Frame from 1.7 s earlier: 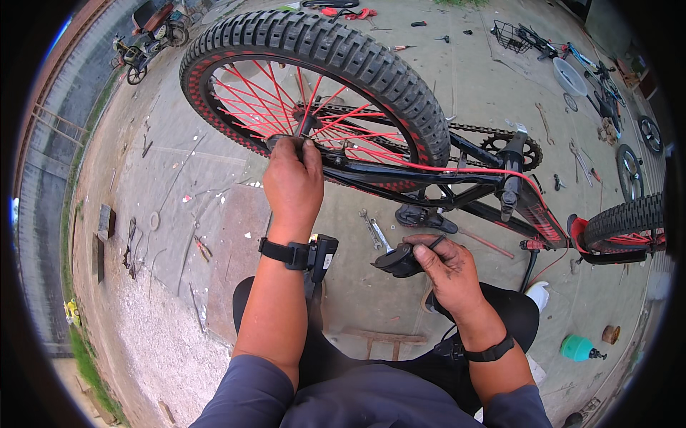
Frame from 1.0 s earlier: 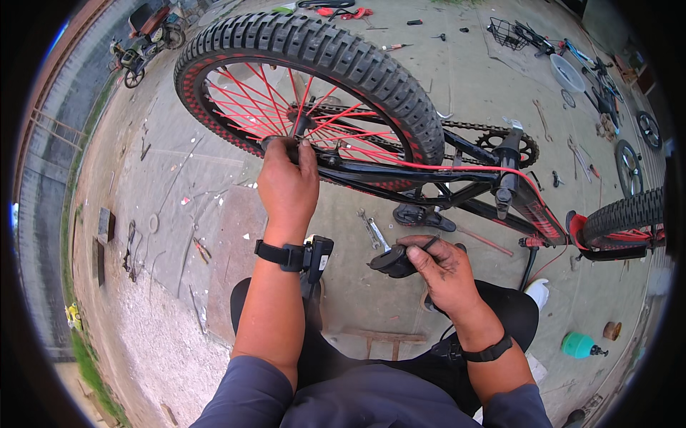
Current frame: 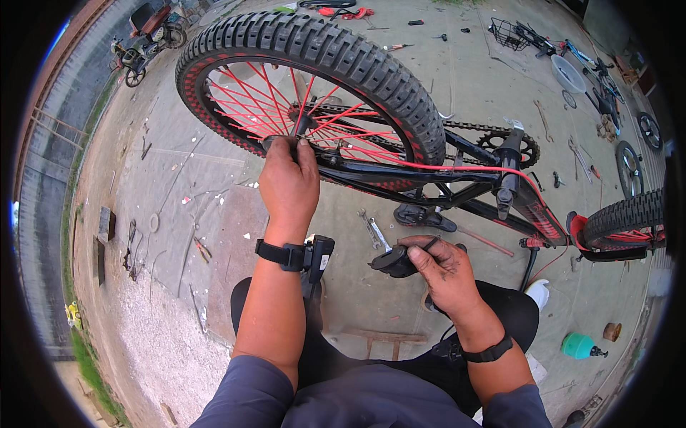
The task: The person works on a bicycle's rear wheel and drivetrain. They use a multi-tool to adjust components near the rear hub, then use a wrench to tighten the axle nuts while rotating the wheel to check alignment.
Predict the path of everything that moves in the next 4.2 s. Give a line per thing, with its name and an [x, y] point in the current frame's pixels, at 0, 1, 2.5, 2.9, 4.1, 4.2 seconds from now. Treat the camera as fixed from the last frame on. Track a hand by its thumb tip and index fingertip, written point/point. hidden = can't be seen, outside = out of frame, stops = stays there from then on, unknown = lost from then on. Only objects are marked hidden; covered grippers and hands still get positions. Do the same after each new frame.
black folding multi-tool: [394, 261] [396, 262] [370, 295] [333, 288] [160, 49] [161, 48]
small wooden stool: [381, 342] [381, 342] [367, 345] [364, 350] [121, 302] [117, 289]
left hand: [306, 142]/[294, 144] [269, 143]/[273, 153] [344, 384]/[340, 387] [351, 418]/[349, 421] [112, 351]/[120, 357] [105, 336]/[113, 343]
right hand: [410, 252]/[402, 245] [413, 248]/[403, 246] [350, 264]/[348, 275] [315, 257]/[318, 270] [175, 44]/[175, 66] [180, 42]/[179, 64]

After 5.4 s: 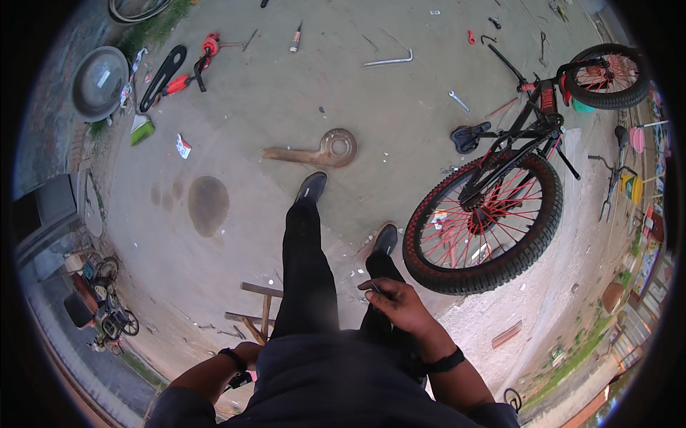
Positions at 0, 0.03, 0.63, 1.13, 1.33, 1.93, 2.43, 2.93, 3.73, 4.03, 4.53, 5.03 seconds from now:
black folding multi-tool: [379, 293] [376, 287] [356, 265] [364, 252] [365, 249] [359, 252] [361, 251] [362, 252] [365, 272] [370, 280] [339, 281] [351, 247]
small wooden stool: [255, 312] [255, 306] [308, 271] [314, 259] [313, 253] stops
rusty metal chain guard: [322, 153] [322, 153] [322, 153] [322, 153] [322, 153] [322, 154] [297, 125] [235, 105] [251, 119] stops
left hand: [271, 364]/[266, 359] [267, 358]/[264, 353] [270, 280]/[265, 282] [261, 232]/[256, 233] [279, 187]/[277, 186] [301, 172]/[305, 167] [270, 136]/[272, 130] [214, 132]/[213, 124] [231, 137]/[228, 122] [256, 153]/[256, 134] [336, 254]/[344, 237] [336, 181]/[343, 167]
right hand: [370, 295]/[364, 289] [366, 290]/[361, 284] [350, 245]/[348, 245] [364, 229]/[360, 226] [365, 226]/[363, 223] [364, 231]/[362, 227] [364, 228]/[362, 224] [364, 230]/[364, 225] [375, 254]/[372, 247] [384, 265]/[381, 259] [344, 263]/[338, 259] [356, 228]/[358, 225]

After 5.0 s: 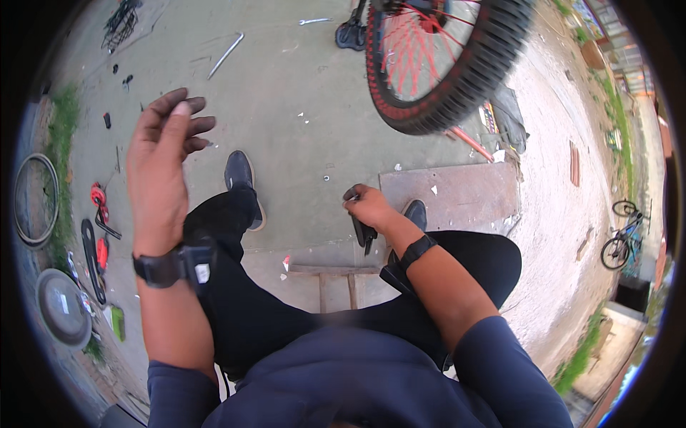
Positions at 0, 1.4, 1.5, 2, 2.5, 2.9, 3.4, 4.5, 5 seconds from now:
black folding multi-tool: [363, 231] [336, 212] [333, 211] [332, 210] [282, 185] [332, 201] [422, 149] [520, 64] hidden
silver axle nut: [326, 178] [324, 181] [321, 181] [325, 178] [245, 154] [287, 143] [322, 74] [358, 3] [361, 2]
left hand: [180, 106]/[188, 94] [138, 164]/[138, 162] [138, 162]/[139, 161] [140, 162]/[140, 160] [214, 162]/[216, 140] [281, 146]/[290, 136] [315, 78]/[321, 75] outside/[355, 15] outside/[356, 16]
right hand: [345, 205]/[346, 202] [324, 189]/[331, 184] [322, 190]/[329, 184] [325, 184]/[331, 181] [252, 157]/[248, 152] [293, 146]/[288, 133] [393, 146]/[385, 121] [514, 77]/[485, 52] [526, 79]/[482, 49]

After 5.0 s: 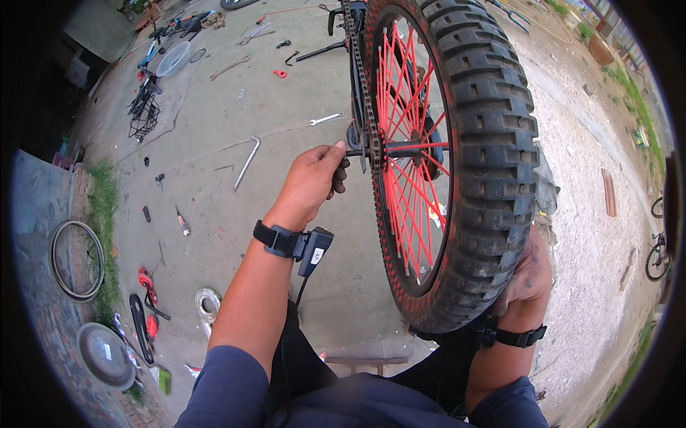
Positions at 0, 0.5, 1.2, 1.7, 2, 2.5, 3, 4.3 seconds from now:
left hand: [341, 142]/[345, 166] [341, 142]/[344, 164] [339, 149]/[341, 147] [345, 154]/[343, 147] [343, 153]/[344, 151] [347, 151]/[347, 151] [354, 154]/[353, 152] [355, 152]/[354, 148]
right hand: [489, 320]/[468, 236] [485, 320]/[466, 236] [479, 318]/[468, 237] [473, 318]/[467, 238] [471, 320]/[467, 239] [475, 320]/[468, 240] [481, 315]/[474, 220] [482, 249]/[492, 205]

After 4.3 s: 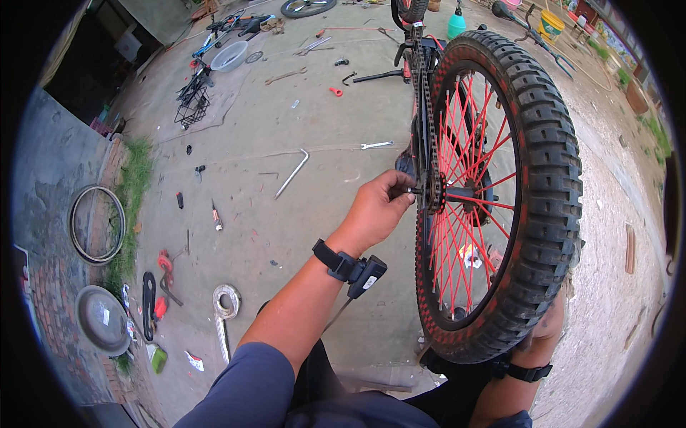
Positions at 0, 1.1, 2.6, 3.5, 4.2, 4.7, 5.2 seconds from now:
left hand: [413, 189]/[412, 184] [414, 189]/[411, 183] [412, 196]/[412, 190] [411, 182]/[409, 184] [413, 178]/[411, 184] [405, 171]/[413, 182] [404, 168]/[414, 180]
right hand: [513, 294]/[526, 255] [525, 343]/[515, 262] [515, 337]/[514, 258] [508, 342]/[518, 262] [520, 299]/[525, 257] [526, 287]/[521, 253] [524, 276]/[516, 251]

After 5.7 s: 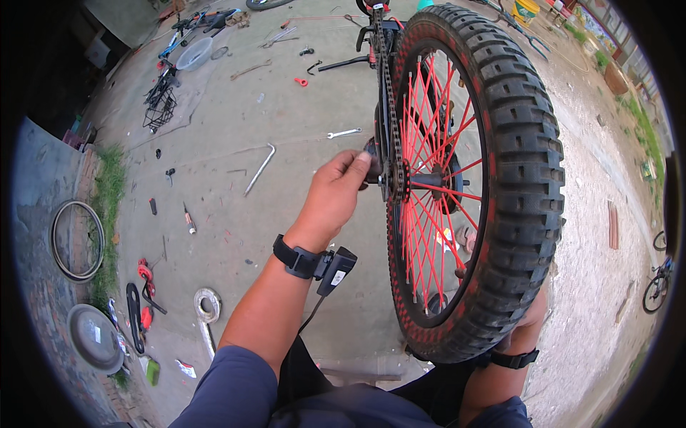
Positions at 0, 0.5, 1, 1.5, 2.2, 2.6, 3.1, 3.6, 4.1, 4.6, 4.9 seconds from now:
left hand: [362, 153]/[373, 160] [365, 158]/[375, 160] [375, 174]/[372, 183] [375, 177]/[376, 179] [376, 181]/[376, 175] [376, 178]/[376, 176] [377, 180]/[376, 182] [376, 179]/[376, 183] [360, 177]/[365, 186] [346, 173]/[349, 173] [336, 185]/[341, 177]
right hand: [500, 271]/[490, 242] [502, 272]/[487, 248] [497, 275]/[485, 246] [501, 268]/[485, 247] [498, 335]/[483, 247] [497, 348]/[482, 249] [494, 346]/[482, 249] [490, 306]/[491, 246] [469, 205]/[468, 191] [446, 197]/[449, 173] [443, 196]/[449, 175]

